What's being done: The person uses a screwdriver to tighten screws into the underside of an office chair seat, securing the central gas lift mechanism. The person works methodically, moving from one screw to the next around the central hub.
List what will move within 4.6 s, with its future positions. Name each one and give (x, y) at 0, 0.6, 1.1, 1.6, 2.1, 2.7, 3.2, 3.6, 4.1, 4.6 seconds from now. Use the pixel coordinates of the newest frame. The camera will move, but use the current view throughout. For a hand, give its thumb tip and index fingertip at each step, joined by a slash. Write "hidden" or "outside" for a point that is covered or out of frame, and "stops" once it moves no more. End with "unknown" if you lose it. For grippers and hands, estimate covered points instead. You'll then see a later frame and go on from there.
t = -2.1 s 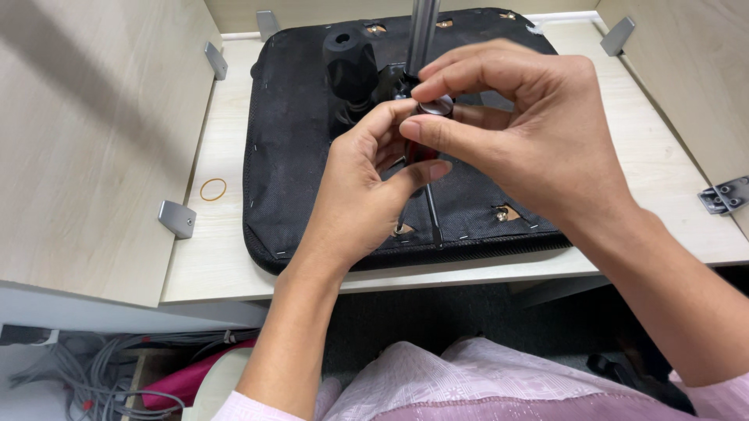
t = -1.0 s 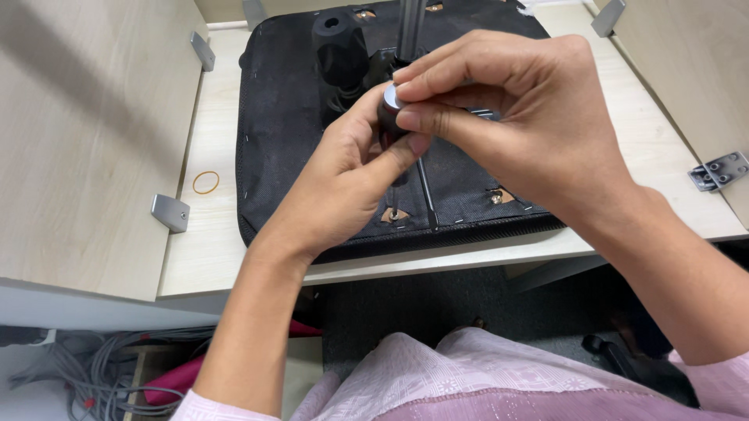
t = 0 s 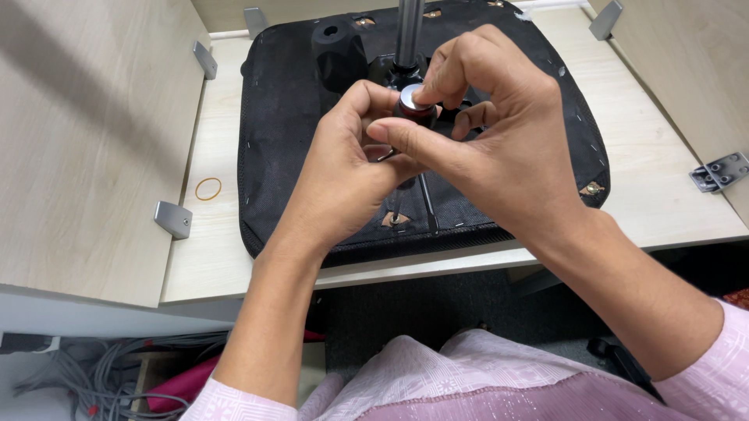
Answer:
red and black screwdriver: (407, 150) (404, 150) (401, 148) (395, 151) (400, 159) (397, 160) (389, 164) (404, 168) (409, 153) (397, 158)
left hand: (433, 154)/(414, 118) (429, 159)/(402, 126) (408, 141)/(409, 100) (409, 152)/(416, 101) (420, 167)/(417, 109) (433, 163)/(406, 139) (427, 179)/(424, 107) (435, 174)/(432, 116) (408, 147)/(406, 99) (418, 165)/(393, 133)
right hand: (387, 125)/(428, 115) (384, 123)/(421, 112) (395, 109)/(407, 100) (395, 121)/(403, 110) (380, 123)/(408, 119) (378, 141)/(399, 119) (392, 147)/(376, 117) (368, 139)/(394, 125) (403, 123)/(382, 73) (399, 143)/(401, 121)

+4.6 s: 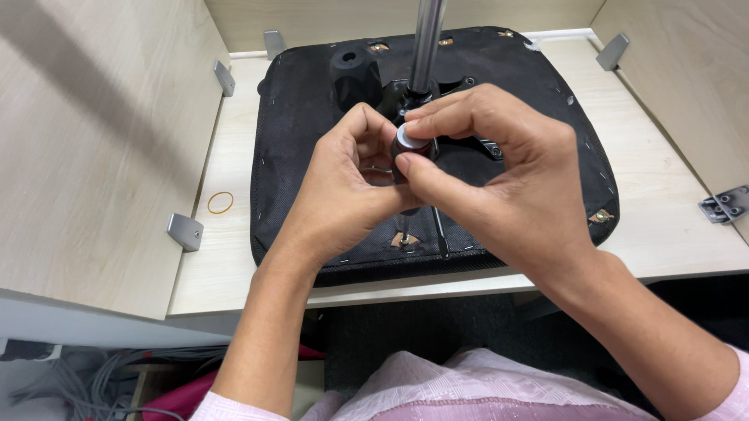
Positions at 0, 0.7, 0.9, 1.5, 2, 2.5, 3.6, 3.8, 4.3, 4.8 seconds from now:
red and black screwdriver: (410, 175) (411, 173) (414, 170) (424, 164) (426, 160) (416, 161) (404, 168) (411, 170) (408, 160) (403, 163)
left hand: (429, 183)/(405, 152) (421, 170)/(435, 133) (424, 169)/(426, 116) (453, 180)/(457, 138) (454, 174)/(427, 130) (430, 164)/(449, 119) (417, 174)/(435, 140) (429, 191)/(424, 158) (418, 161)/(426, 106) (438, 169)/(416, 92)
right hand: (413, 162)/(416, 141) (409, 147)/(414, 123) (417, 154)/(418, 128) (420, 127)/(443, 116) (406, 129)/(445, 116) (415, 125)/(435, 117) (401, 151)/(389, 116) (391, 149)/(399, 120) (401, 138)/(391, 97) (403, 137)/(398, 114)

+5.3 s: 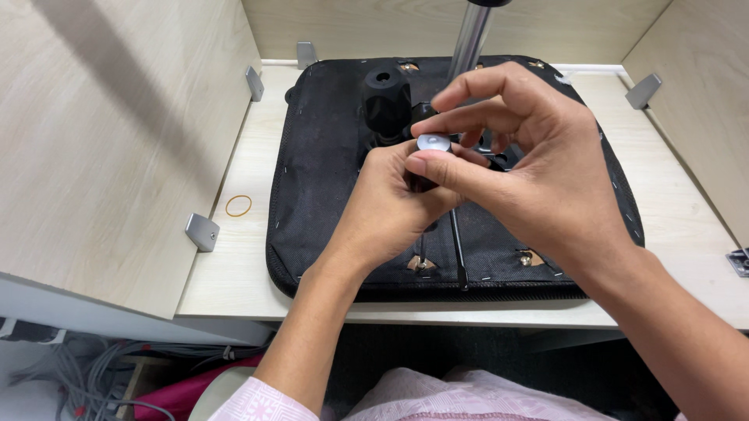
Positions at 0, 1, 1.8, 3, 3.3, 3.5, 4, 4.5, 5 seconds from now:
left hand: (466, 188)/(470, 171) (430, 208)/(459, 173) (441, 196)/(455, 150) (452, 211)/(447, 179) (438, 201)/(456, 160) (447, 214)/(449, 169) (429, 198)/(443, 170) (458, 188)/(419, 161) (467, 183)/(474, 159)
right hand: (429, 164)/(440, 137) (438, 181)/(434, 157) (441, 157)/(448, 146) (429, 175)/(431, 150) (440, 176)/(430, 141) (422, 194)/(424, 161) (431, 174)/(411, 145) (417, 187)/(426, 166) (415, 187)/(424, 157)

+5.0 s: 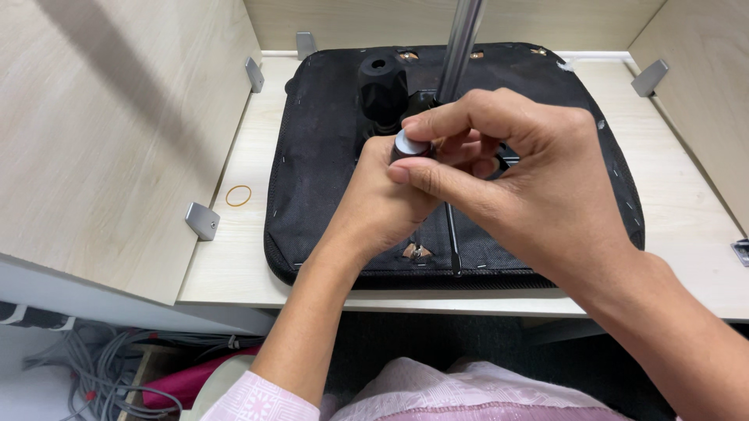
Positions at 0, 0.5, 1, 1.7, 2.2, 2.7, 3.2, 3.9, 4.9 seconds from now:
red and black screwdriver: (415, 182) (419, 180) (441, 175) (444, 177) (439, 184) (432, 185) (430, 180) (440, 173) (443, 181)
left hand: (463, 171)/(471, 147) (467, 196)/(473, 151) (476, 199)/(461, 153) (482, 174)/(474, 134) (475, 203)/(473, 149) (475, 193)/(464, 126) (488, 144)/(476, 147) (459, 181)/(460, 135) (488, 188)/(468, 125)
right hand: (407, 173)/(416, 142) (431, 152)/(429, 143) (438, 131)/(472, 144) (447, 156)/(439, 110) (442, 150)/(441, 131) (451, 157)/(441, 119) (414, 167)/(422, 95) (446, 146)/(446, 108) (486, 142)/(486, 114)

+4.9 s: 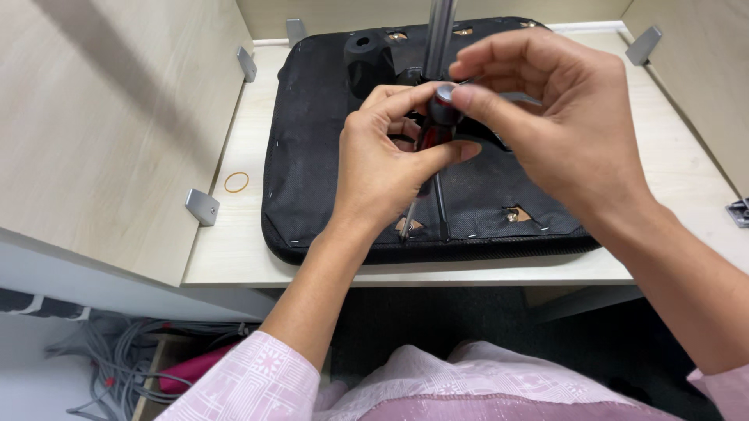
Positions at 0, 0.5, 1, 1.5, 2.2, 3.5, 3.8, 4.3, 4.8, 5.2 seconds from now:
red and black screwdriver: (431, 143) (409, 144) (371, 130) (336, 84) (524, 124) (552, 144) (552, 148) (549, 149) (557, 144) (568, 148)
small metal screw: (410, 228) (408, 231) (394, 228) (390, 155) hidden hidden hidden hidden hidden hidden
left hand: (476, 149)/(455, 86) (446, 142)/(421, 80) (392, 120)/(373, 67) (346, 61)/(316, 0) (563, 109)/(543, 49) (609, 151)/(610, 87) (617, 148)/(605, 93) (612, 150)/(598, 92) (609, 135)/(597, 84) (603, 138)/(642, 78)
right hand: (470, 98)/(470, 70) (411, 247)/(410, 217) (401, 243)/(402, 231) (399, 161)/(402, 151) (519, 185)/(504, 179) (521, 199)/(509, 196) (522, 200)/(509, 194) (522, 200)/(508, 194) (525, 199)/(512, 197) (531, 200)/(519, 193)

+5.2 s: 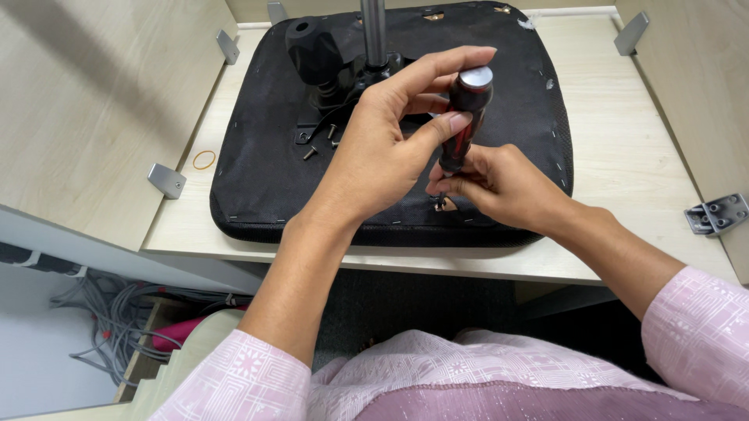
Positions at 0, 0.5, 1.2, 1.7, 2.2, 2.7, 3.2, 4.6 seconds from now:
red and black screwdriver: (460, 133) (444, 130) (445, 124) (477, 116) (484, 114) (454, 116) (443, 125) (416, 119)
small metal screw: (439, 206) (437, 206) (438, 206) (438, 203) (438, 201) (437, 199) hidden (422, 195)
left hand: (467, 123)/(486, 61) (472, 127)/(454, 64) (473, 117)/(446, 61) (498, 109)/(484, 67) (500, 79)/(520, 65) (485, 84)/(477, 45) (497, 85)/(464, 51) (443, 80)/(478, 17)
right hand: (445, 187)/(438, 179) (446, 156)/(446, 115) (454, 139)/(442, 100) (442, 95)/(469, 88) (465, 87)/(463, 97) (425, 81)/(463, 48) (435, 107)/(448, 86) (403, 119)/(439, 72)

